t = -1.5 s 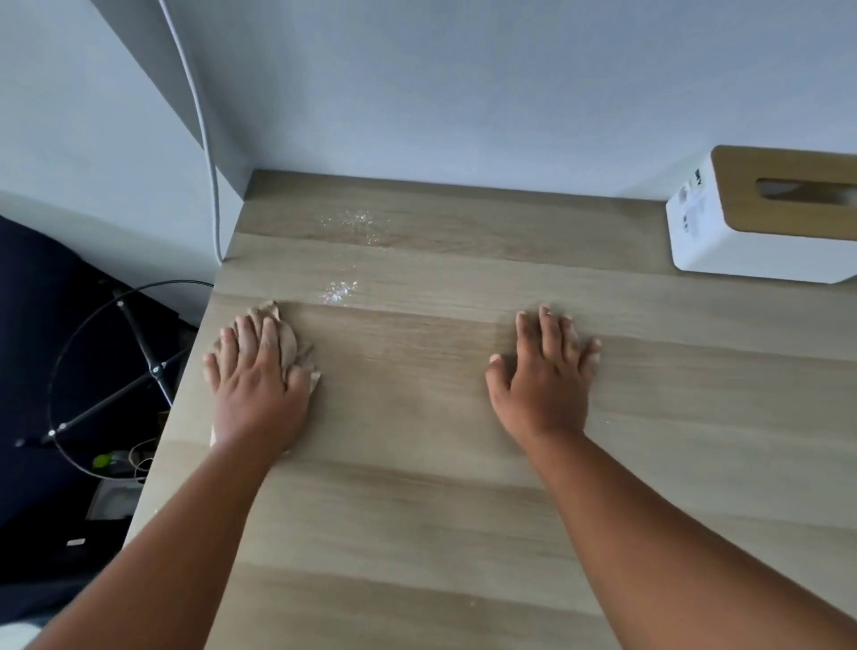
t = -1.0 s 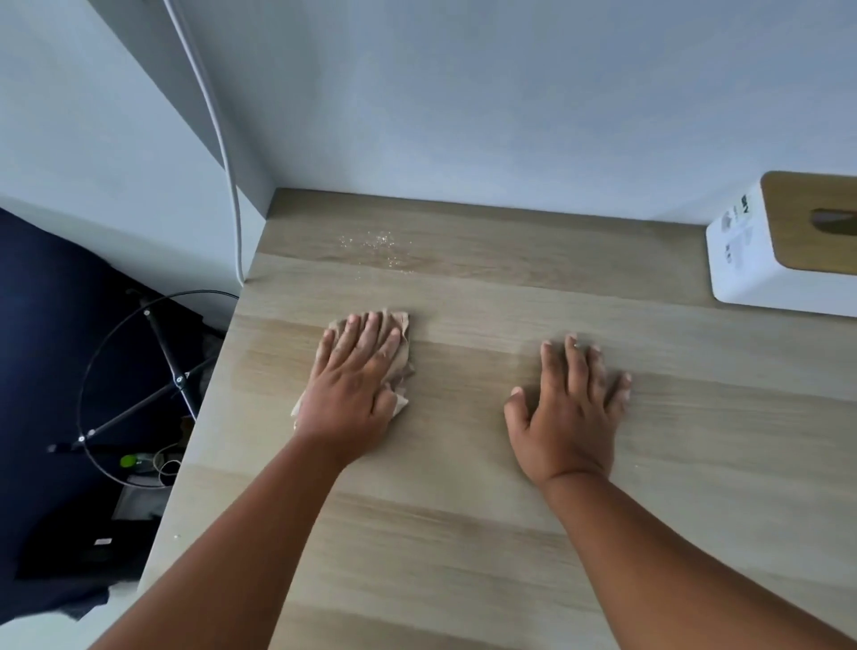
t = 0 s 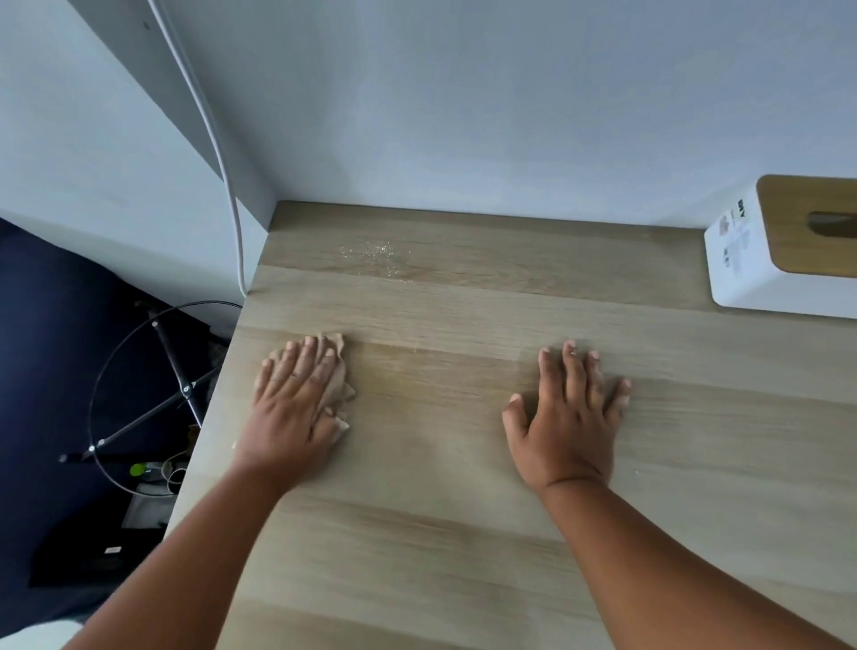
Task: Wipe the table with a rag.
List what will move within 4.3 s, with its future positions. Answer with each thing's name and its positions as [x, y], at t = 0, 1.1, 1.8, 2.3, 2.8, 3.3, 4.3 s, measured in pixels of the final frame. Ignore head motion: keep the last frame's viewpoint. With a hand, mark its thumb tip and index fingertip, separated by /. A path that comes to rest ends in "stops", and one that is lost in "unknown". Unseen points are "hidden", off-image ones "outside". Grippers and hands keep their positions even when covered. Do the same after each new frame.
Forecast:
beige rag: [303, 398] [289, 341] [266, 401] [333, 394] [317, 263] [291, 293] [321, 276]
left hand: [329, 414]/[326, 354] [315, 327]/[286, 289] [300, 393]/[274, 360] [365, 405]/[341, 350] [342, 253]/[326, 220] [315, 287]/[306, 250] [351, 267]/[329, 234]

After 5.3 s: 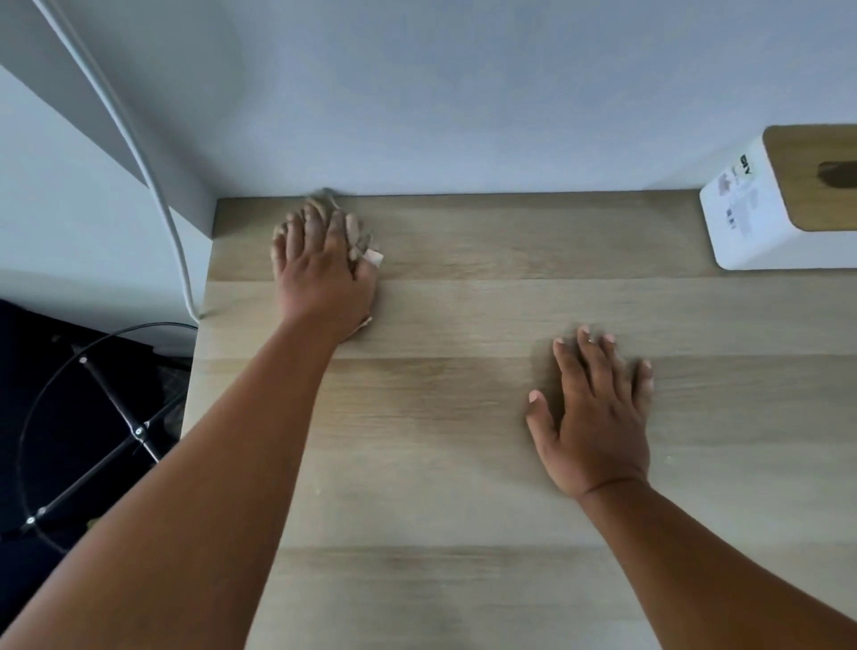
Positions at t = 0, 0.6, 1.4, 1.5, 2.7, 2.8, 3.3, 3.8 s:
beige rag: [331, 265] [287, 327] [239, 452] [270, 427] [248, 627] [194, 619] [382, 647] [274, 627]
left hand: [369, 258]/[335, 217] [325, 323]/[302, 273] [276, 448]/[249, 388] [306, 419]/[268, 364] [277, 640]/[278, 555] [234, 620]/[218, 540] outside/[409, 583] [310, 625]/[271, 548]
right hand: [540, 396]/[566, 344] [539, 395]/[565, 345] [538, 398]/[564, 347] [537, 397]/[564, 346] [538, 396]/[564, 347] [537, 395]/[564, 346] [538, 399]/[564, 348] [568, 479]/[577, 424]

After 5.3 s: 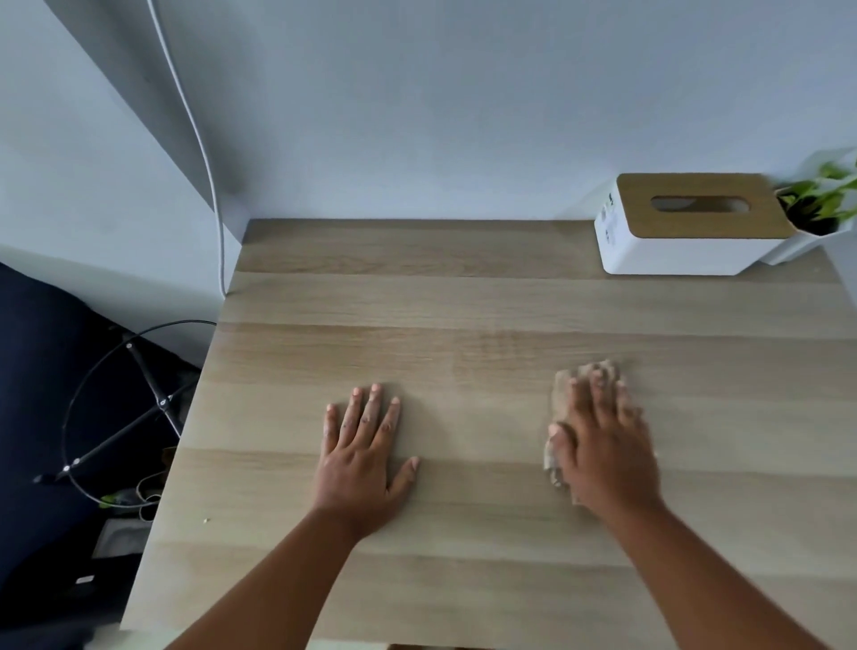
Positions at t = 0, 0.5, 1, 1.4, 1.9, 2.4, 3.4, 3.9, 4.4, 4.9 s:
beige rag: [592, 426] [502, 390] [540, 337] [466, 371] [414, 312] [545, 280] [437, 279] [506, 326] [485, 369] [573, 414]
right hand: [561, 430]/[581, 386] [465, 398]/[473, 356] [508, 335]/[521, 307] [450, 384]/[444, 345] [391, 327]/[391, 290] [526, 280]/[543, 254] [412, 276]/[417, 252] [482, 322]/[491, 295] [456, 375]/[460, 341] [540, 408]/[555, 375]

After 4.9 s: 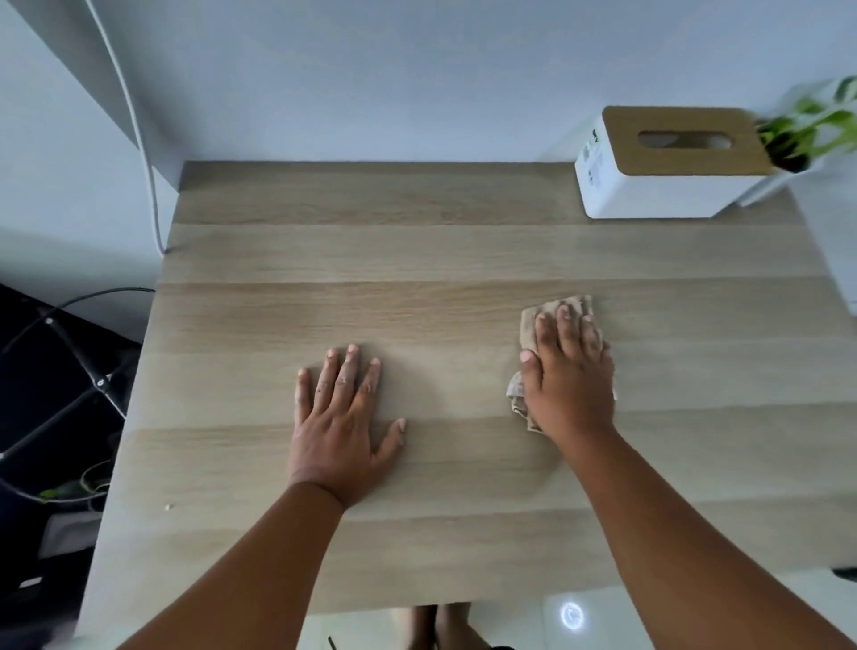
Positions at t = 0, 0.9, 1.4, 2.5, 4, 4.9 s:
beige rag: [561, 363] [466, 524] [722, 500] [771, 478] [660, 306] [661, 339]
left hand: [395, 421]/[369, 362] [392, 417]/[370, 361] [413, 418]/[379, 366] [579, 428]/[551, 367] [569, 426]/[545, 365] [569, 426]/[543, 366]
right hand: [529, 360]/[541, 325] [425, 530]/[430, 470] [686, 483]/[684, 438] [718, 479]/[709, 426] [609, 315]/[604, 279] [618, 348]/[610, 313]

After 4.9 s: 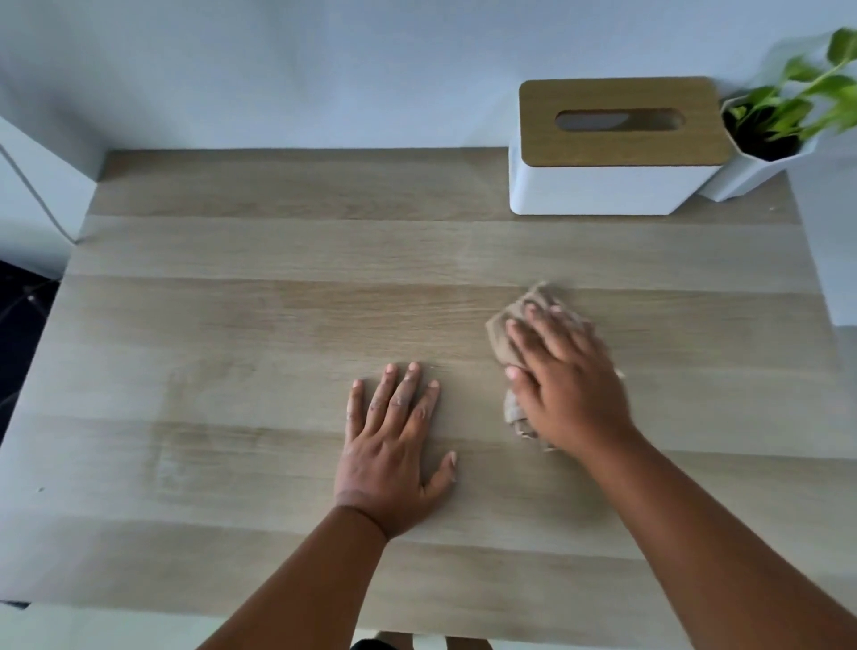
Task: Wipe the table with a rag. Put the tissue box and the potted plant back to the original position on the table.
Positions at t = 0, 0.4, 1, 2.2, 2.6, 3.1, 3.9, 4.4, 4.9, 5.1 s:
beige rag: [548, 365] [549, 288] [640, 306] [583, 490] [637, 430] [676, 479] [666, 510] stops
left hand: [447, 451]/[427, 381] [447, 451]/[428, 381] [449, 451]/[429, 383] [453, 454]/[430, 387] [604, 492]/[577, 417] [612, 491]/[582, 414] [612, 486]/[578, 404] [547, 267]/[498, 213] [581, 159]/[501, 123] [585, 170]/[520, 132]
right hand: [516, 367]/[519, 326] [507, 278]/[532, 248] [588, 296]/[611, 266] [631, 551]/[640, 485] [741, 464]/[760, 413] [836, 550]/[848, 488] [770, 500]/[764, 471] [718, 275]/[766, 232] [680, 148]/[740, 114] [668, 153]/[730, 122]

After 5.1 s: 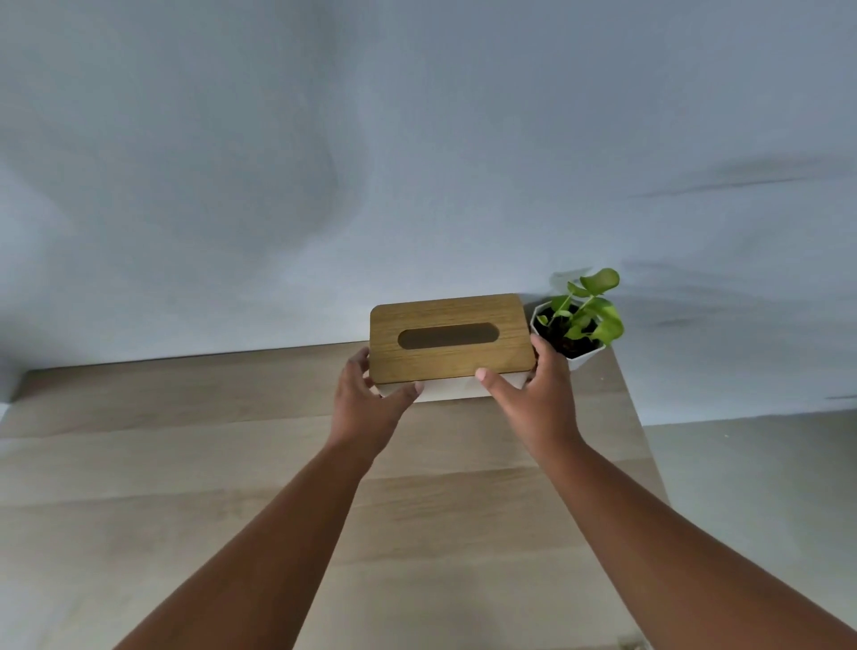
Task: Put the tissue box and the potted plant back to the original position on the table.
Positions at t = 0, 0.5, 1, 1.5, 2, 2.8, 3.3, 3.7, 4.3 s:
beige rag: [632, 646] [632, 646] [632, 646] [632, 646] [632, 646] [632, 646] [632, 646] outside outside
white tissue box with wooden lid: [451, 346] [422, 353] [323, 381] [247, 375] [234, 365] stops
left hand: [420, 384]/[372, 349] [382, 387]/[340, 351] [276, 424]/[236, 385] [199, 411]/[162, 377] [186, 397]/[151, 365] [242, 499]/[206, 448] [333, 598]/[317, 514] [357, 599]/[328, 520] [365, 586]/[327, 519]
right hand: [481, 369]/[532, 332] [452, 383]/[508, 339] [346, 414]/[407, 365] [260, 404]/[318, 361] [243, 393]/[302, 354] [330, 524]/[369, 475] outside/[558, 646] outside outside

